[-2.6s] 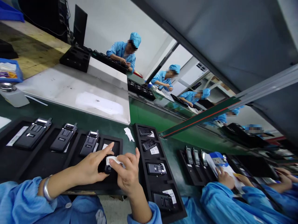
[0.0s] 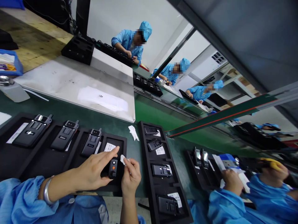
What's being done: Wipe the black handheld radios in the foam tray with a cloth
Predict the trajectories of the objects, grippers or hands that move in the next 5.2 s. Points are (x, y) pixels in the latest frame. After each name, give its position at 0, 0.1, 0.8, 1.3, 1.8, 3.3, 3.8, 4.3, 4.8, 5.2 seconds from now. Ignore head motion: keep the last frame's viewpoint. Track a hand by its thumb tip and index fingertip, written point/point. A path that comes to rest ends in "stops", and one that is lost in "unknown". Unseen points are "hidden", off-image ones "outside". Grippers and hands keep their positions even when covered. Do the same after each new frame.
black handheld radio: (113, 167) (113, 167) (113, 167) (113, 167) (113, 168) (116, 144) stops
small folded white cloth: (123, 160) (123, 160) (123, 159) (123, 159) (124, 159) (106, 156) (42, 147) outside outside (39, 112)
left hand: (108, 172)/(117, 148) (108, 172)/(118, 148) (108, 171)/(118, 147) (108, 171)/(118, 147) (109, 171)/(117, 148) (87, 160)/(93, 155) (20, 166)/(28, 151) (14, 158)/(26, 151) (26, 155)/(32, 149) (18, 161)/(28, 144)
right hand: (127, 164)/(124, 159) (127, 164)/(124, 158) (127, 164)/(124, 158) (128, 164)/(124, 158) (128, 164)/(125, 158) (106, 160)/(105, 154) (47, 147)/(43, 146) (0, 83)/outside (2, 85)/outside (46, 109)/(35, 110)

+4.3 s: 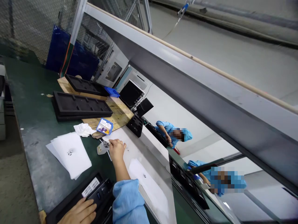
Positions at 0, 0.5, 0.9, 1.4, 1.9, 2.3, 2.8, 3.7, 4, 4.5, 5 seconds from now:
small folded white cloth: (107, 144) (105, 143) (119, 177) (112, 189) (110, 184) (111, 184) (109, 198) (95, 199) (134, 207) (125, 203) (124, 200)
left hand: (88, 216)/(97, 214) (90, 216)/(97, 212) (86, 221)/(102, 208) (89, 222)/(103, 208) (89, 222)/(102, 209) (89, 222)/(102, 209) (90, 222)/(101, 212) outside/(95, 215) outside outside outside
right hand: (111, 143)/(107, 141) (109, 142)/(105, 141) (124, 178)/(118, 174) (117, 189)/(110, 186) (115, 185)/(109, 183) (115, 185)/(109, 184) (118, 204)/(110, 196) (99, 204)/(96, 196) (142, 210)/(132, 204) (131, 205)/(124, 205) (128, 199)/(121, 200)

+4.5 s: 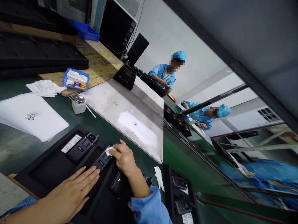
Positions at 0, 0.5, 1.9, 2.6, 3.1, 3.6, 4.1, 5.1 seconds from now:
small folded white cloth: (109, 151) (108, 149) (99, 162) (128, 165) (131, 165) (125, 166) (127, 163) (119, 185)
left hand: (89, 192)/(103, 178) (87, 191)/(103, 179) (86, 193)/(97, 183) (107, 209)/(121, 202) (107, 207)/(121, 203) (107, 208)/(121, 206) (108, 207)/(119, 205) (110, 213)/(116, 204)
right hand: (115, 151)/(108, 152) (112, 148)/(106, 149) (101, 167)/(98, 163) (130, 170)/(128, 169) (133, 169)/(131, 170) (129, 165)/(124, 164) (133, 164)/(129, 163) (126, 186)/(121, 183)

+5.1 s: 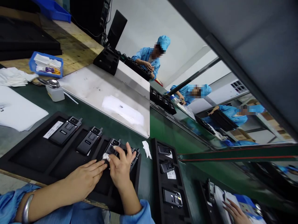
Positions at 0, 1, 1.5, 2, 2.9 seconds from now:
small folded white cloth: (106, 157) (139, 149) (144, 152) (146, 153) (139, 167)
left hand: (101, 179)/(106, 172) (123, 193)/(129, 177) (125, 189)/(130, 175) (124, 189)/(130, 175) (123, 187)/(128, 176)
right hand: (112, 157)/(108, 155) (141, 152)/(140, 153) (144, 153)/(143, 155) (147, 153)/(145, 156) (141, 167)/(139, 169)

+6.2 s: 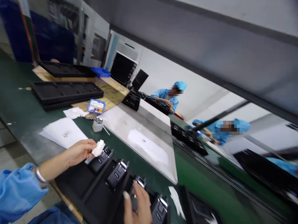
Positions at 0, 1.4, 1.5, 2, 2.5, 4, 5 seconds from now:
larger white cloth: (98, 148) (116, 196) (120, 196) (110, 190) (111, 194) (115, 194) (105, 191)
left hand: (98, 147)/(95, 147) (118, 179)/(112, 180) (116, 179)/(113, 178) (110, 181)/(116, 178) (109, 188)/(115, 181) (112, 200)/(118, 191) (109, 176)/(108, 178)
right hand: (122, 192)/(128, 179) (126, 197)/(123, 196) (127, 195)/(123, 194) (127, 196)/(127, 187) (123, 188)/(120, 188) (116, 196)/(117, 188) (123, 197)/(117, 186)

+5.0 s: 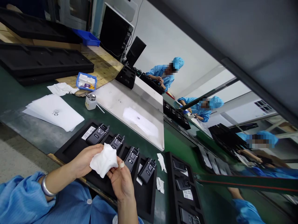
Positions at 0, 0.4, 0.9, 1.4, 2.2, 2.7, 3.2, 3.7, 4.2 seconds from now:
larger white cloth: (104, 160) (98, 149) (87, 118) (99, 125) (114, 135) (116, 140) (116, 145) (117, 145) (109, 153)
left hand: (106, 148)/(106, 150) (99, 136)/(98, 139) (91, 107)/(88, 111) (101, 117)/(97, 121) (114, 127)/(114, 127) (116, 132)/(117, 130) (119, 149)/(119, 134) (112, 146)/(116, 144) (108, 146)/(102, 146)
right hand: (121, 162)/(115, 155) (127, 160)/(129, 154) (118, 161)/(98, 149) (138, 124)/(128, 125) (124, 136)/(142, 128) (130, 138)/(133, 132) (126, 146)/(133, 137) (123, 151)/(121, 142) (116, 151)/(117, 152)

